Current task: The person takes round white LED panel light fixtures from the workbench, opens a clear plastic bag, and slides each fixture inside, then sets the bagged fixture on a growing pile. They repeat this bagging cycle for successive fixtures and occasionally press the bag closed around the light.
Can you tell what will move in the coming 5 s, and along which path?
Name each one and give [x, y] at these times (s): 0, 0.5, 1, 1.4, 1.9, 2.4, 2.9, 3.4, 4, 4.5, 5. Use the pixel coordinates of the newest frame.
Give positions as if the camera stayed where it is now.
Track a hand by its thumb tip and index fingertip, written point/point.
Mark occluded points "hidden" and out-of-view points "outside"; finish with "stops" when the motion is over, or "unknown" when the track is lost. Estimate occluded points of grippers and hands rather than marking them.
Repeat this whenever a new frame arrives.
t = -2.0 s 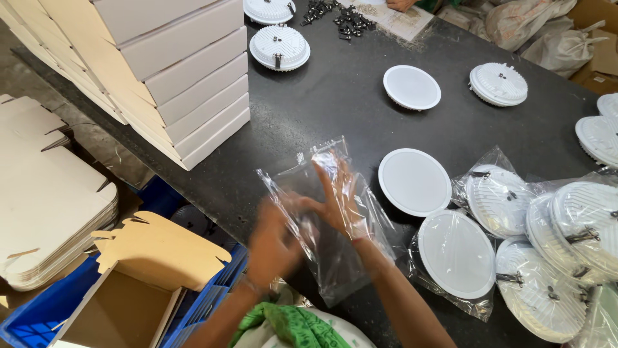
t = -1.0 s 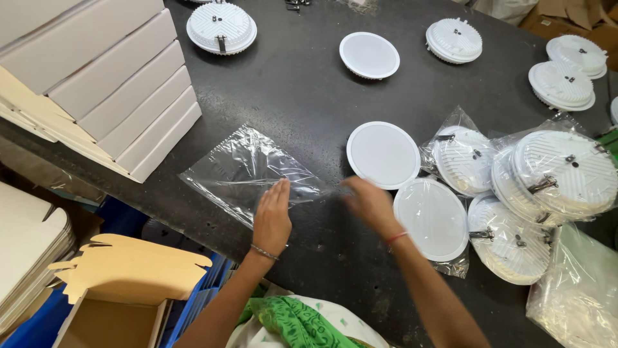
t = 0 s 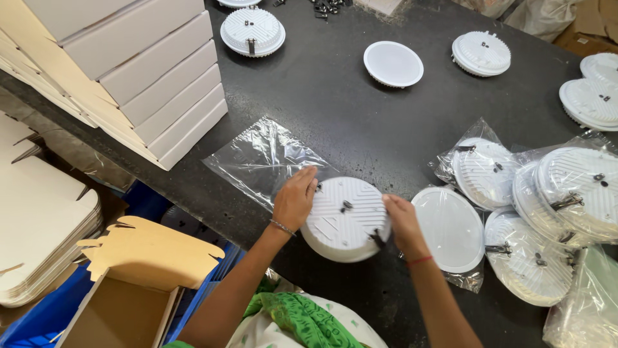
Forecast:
round white LED panel light: [346, 218] [304, 196] [286, 177] [285, 188] [281, 179] [289, 170] [328, 253] [322, 261] [339, 269] stops
clear plastic bag: [266, 162] [269, 162] [268, 159] [272, 172] [280, 180] [284, 170] [327, 233] [322, 249] [340, 260] [345, 266] [343, 259]
left hand: [315, 180]/[314, 169] [317, 187]/[317, 172] [312, 198]/[315, 179] [315, 202]/[321, 184] [274, 231]/[272, 184] [297, 198]/[305, 193] [290, 204]/[297, 200] [323, 203]/[321, 202] [340, 225]/[329, 210] [368, 271]/[360, 229] [340, 229]/[343, 206]
right hand: [387, 196]/[377, 197] [340, 211]/[334, 203] [323, 186]/[320, 179] [322, 195]/[318, 190] [318, 181]/[325, 166] [358, 178]/[368, 154] [346, 218]/[335, 215] [341, 232]/[330, 224] [338, 230]/[340, 228] [349, 238]/[350, 236] [345, 229]/[344, 228]

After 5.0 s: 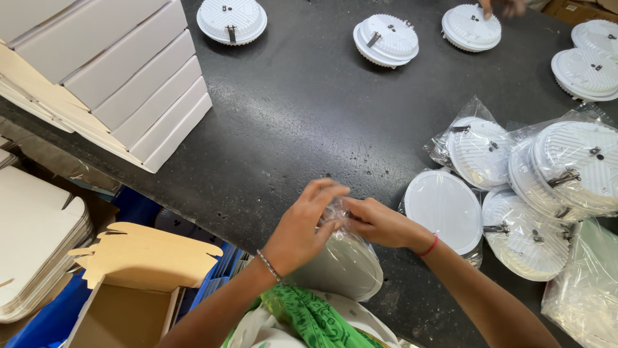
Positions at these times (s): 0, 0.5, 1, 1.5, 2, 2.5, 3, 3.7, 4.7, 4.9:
round white LED panel light: [343, 263] [337, 263] [385, 238] [454, 210] [442, 210] [444, 205] stops
clear plastic bag: [342, 251] [338, 257] [387, 239] [449, 211] [439, 210] stops
round white LED panel light: [232, 18] [232, 18] [232, 18] [232, 18] [232, 18] [232, 18] [232, 17] [270, 178] [304, 91] [304, 105]
round white LED panel light: hidden hidden hidden hidden hidden hidden outside [265, 173] [258, 197] [258, 197]
round white LED panel light: [386, 52] [386, 52] hidden hidden hidden hidden [360, 18] [344, 169] [348, 195] [348, 195]
round white LED panel light: [385, 39] [385, 39] [385, 39] [385, 39] [385, 39] [385, 39] [379, 38] [356, 176] [387, 104] [377, 115]
left hand: [337, 224]/[339, 200] [323, 234]/[335, 228] [341, 197]/[342, 177] [388, 224]/[388, 213] [300, 196]/[300, 190] [226, 51]/[209, 46] [209, 12]/[191, 5] [228, 181]/[229, 167] [294, 102]/[302, 91] [280, 131]/[285, 122]
right hand: [343, 223]/[342, 221] [350, 229]/[345, 226] [432, 289]/[439, 262] [458, 254]/[460, 245] [450, 241]/[453, 236] [372, 67]/[380, 69] [377, 48]/[378, 41] [389, 185]/[384, 179] [383, 121]/[383, 109] [364, 156]/[366, 142]

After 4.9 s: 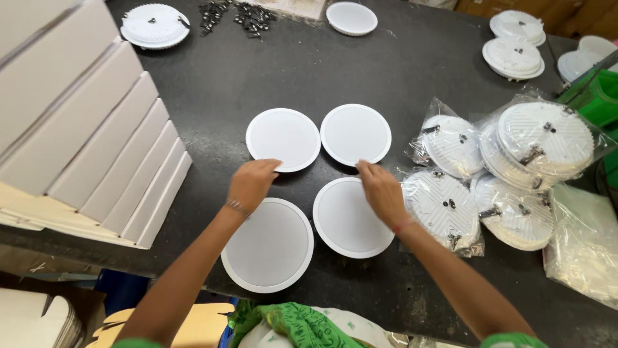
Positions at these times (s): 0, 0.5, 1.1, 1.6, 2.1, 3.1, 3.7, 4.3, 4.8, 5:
round white LED panel light: [267, 245] [267, 241] [272, 218] stops
round white LED panel light: [352, 217] [361, 204] [364, 199] stops
clear plastic bag: hidden hidden hidden [610, 240] outside outside outside [457, 309] [278, 289] [285, 256]
left hand: [273, 173]/[275, 164] [233, 215]/[227, 217] [327, 203]/[324, 192] [538, 270]/[539, 260] [614, 286]/outside outside [577, 251]/[590, 254] [395, 271]/[375, 289] [246, 304]/[252, 240] [270, 312]/[271, 255]
right hand: [360, 178]/[358, 164] [363, 246]/[358, 218] outside/[616, 285] [589, 275]/[599, 269] outside/[617, 263] outside outside [496, 254]/[492, 248] [357, 282]/[331, 278] [307, 291]/[286, 276]

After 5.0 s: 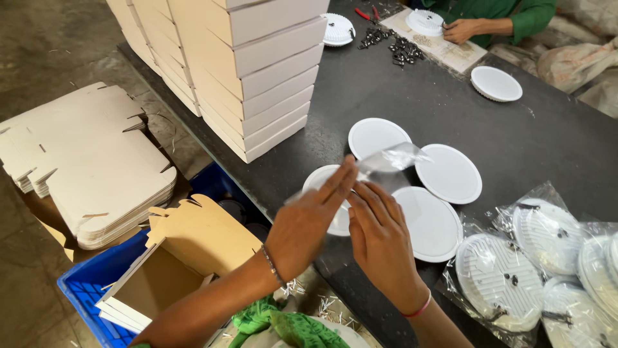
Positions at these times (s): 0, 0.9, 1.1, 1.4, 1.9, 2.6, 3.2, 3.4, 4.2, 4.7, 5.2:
round white LED panel light: [333, 196] [333, 196] [333, 196] [333, 196] [390, 186] [370, 253] [327, 244] [334, 225] [333, 213] [329, 209] [357, 271]
clear plastic bag: [357, 179] [296, 183] [298, 198] [287, 182] [296, 175] [314, 202] [303, 209] [318, 199] [328, 211] [327, 215] [359, 246]
left hand: [323, 215]/[353, 164] [297, 243]/[313, 210] [284, 220]/[297, 193] [276, 194]/[279, 158] [309, 203]/[327, 172] [346, 239]/[367, 210] [342, 245]/[362, 218] [346, 243]/[365, 217] [344, 273]/[378, 246] [339, 253]/[354, 233] [333, 205]/[340, 216]
right hand: [355, 217]/[349, 194] [309, 232]/[316, 194] [333, 239]/[328, 230] [350, 239]/[352, 218] [434, 177]/[430, 176] [424, 249]/[411, 245] [371, 250]/[363, 242] [372, 240]/[365, 231] [368, 230]/[364, 220] [363, 228]/[355, 224] [404, 229]/[391, 220]

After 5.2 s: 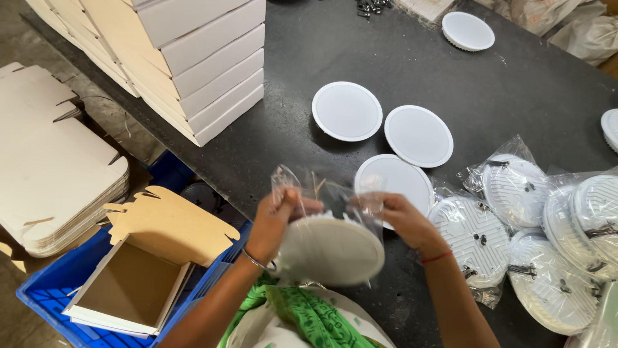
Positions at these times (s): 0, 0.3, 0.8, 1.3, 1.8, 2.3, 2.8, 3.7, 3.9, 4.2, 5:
round white LED panel light: [328, 251] [334, 259] [340, 270] [333, 267] [354, 272] [515, 232] [527, 242] stops
clear plastic bag: [326, 227] [329, 239] [340, 260] [334, 263] [353, 264] [512, 231] [527, 240] stops
left hand: [292, 189]/[302, 200] [307, 206]/[315, 213] [339, 226]/[331, 214] [334, 229]/[331, 218] [337, 240]/[351, 224] [376, 236]/[378, 217] [469, 298]/[473, 290] outside outside outside outside
right hand: [371, 206]/[357, 197] [352, 229]/[344, 221] [342, 222]/[343, 222] [340, 223]/[343, 225] [358, 250]/[364, 236] [571, 266]/[577, 277] [592, 335]/[586, 325] outside outside outside outside

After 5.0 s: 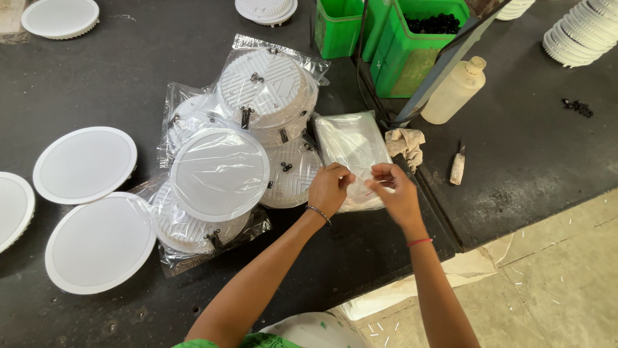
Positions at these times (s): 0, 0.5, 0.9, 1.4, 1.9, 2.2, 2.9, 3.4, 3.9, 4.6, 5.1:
clear plastic bag: [353, 158] [358, 162] [357, 162] [291, 231] [132, 294] outside outside outside outside outside outside
left hand: [352, 177]/[349, 180] [340, 173]/[337, 173] [349, 185]/[345, 187] [201, 178]/[198, 179] [69, 273]/[66, 269] outside outside outside outside outside outside
right hand: [373, 179]/[375, 171] [379, 194]/[380, 189] [348, 195]/[350, 197] [347, 183]/[351, 181] [274, 224]/[276, 207] outside/[54, 330] [4, 314]/[24, 317] outside outside outside outside

